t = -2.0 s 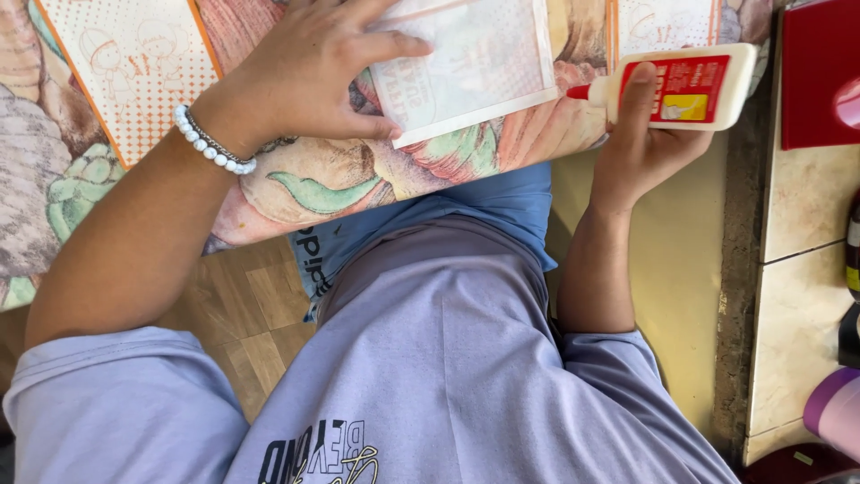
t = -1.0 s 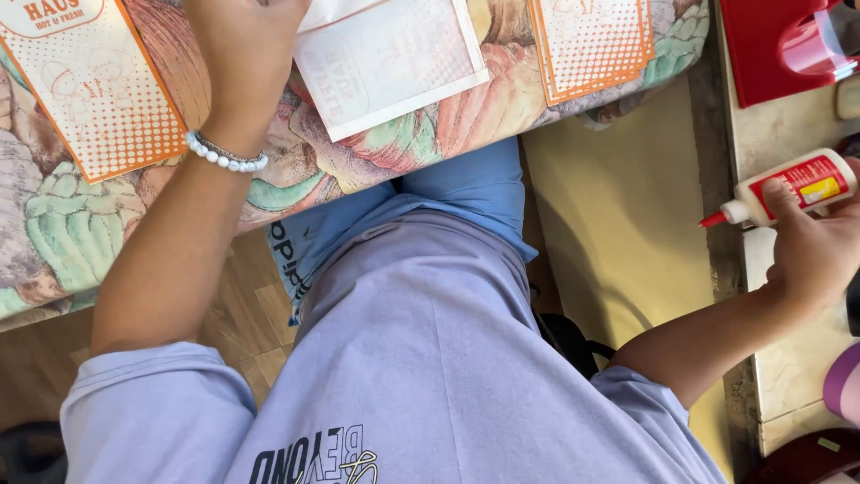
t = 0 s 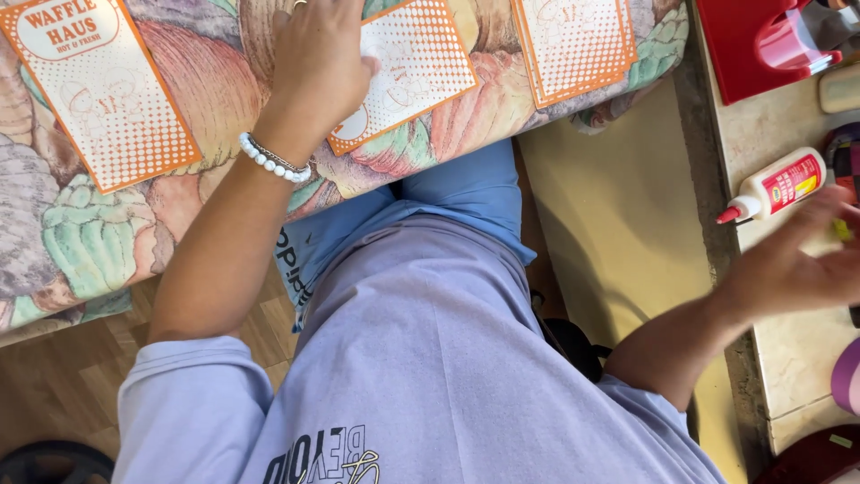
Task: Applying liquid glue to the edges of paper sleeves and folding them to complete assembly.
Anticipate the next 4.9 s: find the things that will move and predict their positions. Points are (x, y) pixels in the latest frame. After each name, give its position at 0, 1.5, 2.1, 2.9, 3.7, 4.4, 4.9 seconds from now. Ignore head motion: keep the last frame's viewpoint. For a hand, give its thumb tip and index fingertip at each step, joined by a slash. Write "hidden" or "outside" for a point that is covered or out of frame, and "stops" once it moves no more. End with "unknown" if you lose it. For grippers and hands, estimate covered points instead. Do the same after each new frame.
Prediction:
orange and white Waffle Haus paper sleeve: (396, 74) (429, 113) (444, 120) (434, 127) (419, 167) (450, 139) (468, 115)
left hand: (369, 60)/outside (361, 110)/(356, 105) (368, 109)/(361, 109) (364, 114)/(357, 113) (384, 114)/(386, 119) (406, 86)/(401, 83) (356, 78)/(347, 63)
right hand: (823, 185)/(849, 173) (493, 91)/outside (516, 85)/(613, 2) (531, 62)/(619, 5) (489, 74)/(497, 78) (490, 124)/(514, 6) (594, 62)/outside

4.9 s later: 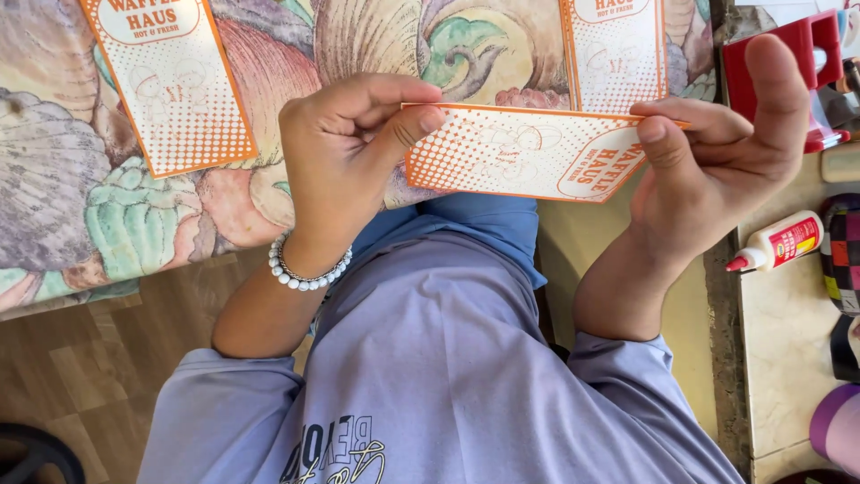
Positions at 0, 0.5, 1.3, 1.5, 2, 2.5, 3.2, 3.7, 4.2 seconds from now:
orange and white Waffle Haus paper sleeve: (531, 152) (527, 161) (453, 120) (446, 112) (452, 116) (445, 117) (480, 142) (619, 43) (608, 47)
orange and white Waffle Haus paper sleeve: (169, 78) (169, 78) (169, 78) (169, 78) (169, 78) (169, 78) (169, 78) (154, 60) (215, 58)
left hand: (442, 109)/(434, 94) (439, 109)/(429, 97) (410, 182)/(398, 103) (414, 180)/(398, 102) (410, 177)/(398, 99) (392, 190)/(374, 112) (435, 216)/(423, 183) (244, 157)/(255, 138) (285, 110)/(287, 84)
right hand: (645, 118)/(764, 54) (661, 113)/(793, 52) (481, 48)/outside (447, 111)/(446, 53) (479, 84)/(473, 46) (447, 100)/(442, 38) (501, 183)/(567, 126) (654, 57)/outside (561, 119)/(626, 54)

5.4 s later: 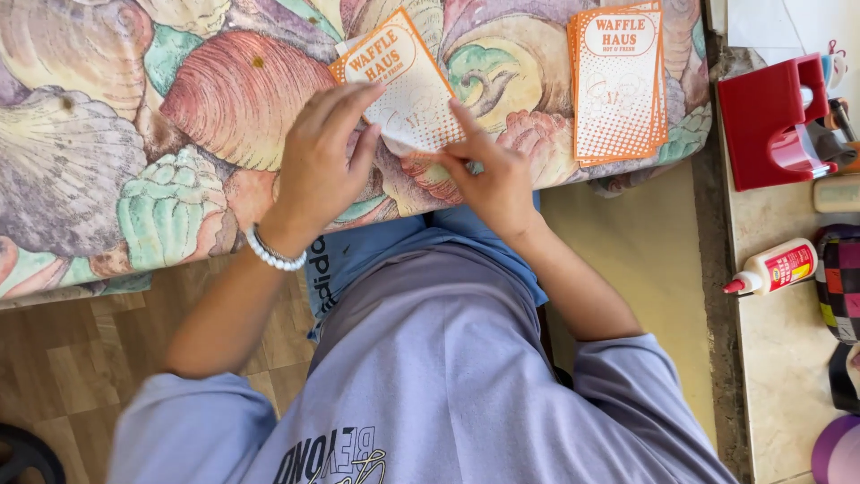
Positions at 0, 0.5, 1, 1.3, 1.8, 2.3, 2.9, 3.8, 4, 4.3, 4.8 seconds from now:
white glue bottle with red label: (778, 266) (778, 266) (778, 266) (778, 266) (762, 247) (810, 167) (472, 148) (511, 136) (478, 145) (536, 127) (540, 129)
orange and white Waffle Haus paper sleeve: (402, 89) (446, 99) (450, 88) (447, 88) (452, 70) (464, 82) (469, 73) (468, 79) (473, 82) stops
left hand: (376, 122)/(381, 86) (430, 145)/(413, 143) (432, 141)/(433, 116) (444, 134)/(475, 112) (443, 130)/(468, 97) (447, 140)/(479, 119) (411, 148)/(463, 113) stops
right hand: (438, 155)/(444, 151) (510, 128)/(536, 105) (745, 166)/(763, 162) (780, 256)/(787, 283) (769, 235)/(769, 238) (794, 168)/(853, 162) (447, 145)/(460, 157) (493, 123)/(500, 139) (459, 138)/(475, 142) (520, 113)/(524, 134) (525, 114)/(529, 133)

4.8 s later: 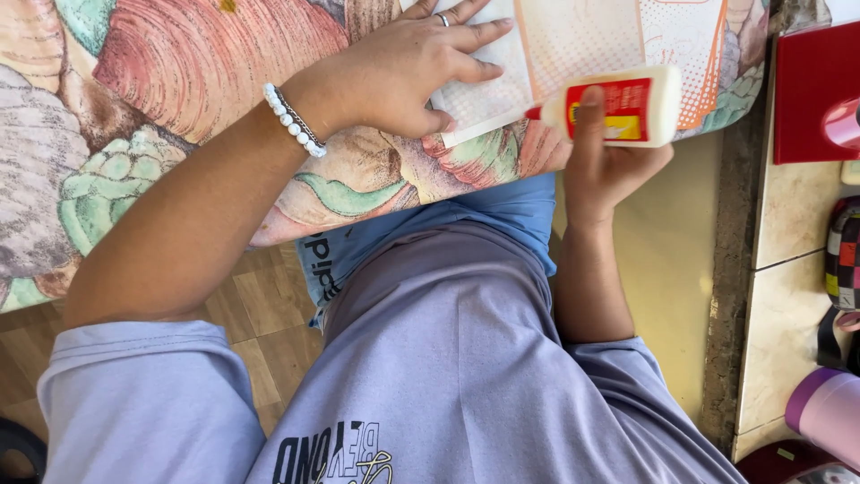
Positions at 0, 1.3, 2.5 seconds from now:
white glue bottle with red label: (609, 109) (749, 141) (512, 168)
orange and white Waffle Haus paper sleeve: (524, 44) (444, 50) (473, 53)
left hand: (437, 123)/(500, 75) (472, 120)/(494, 77) (436, 155)/(481, 116)
right hand: (589, 87)/(586, 108) (754, 130)/(769, 120) (496, 154)/(520, 142)

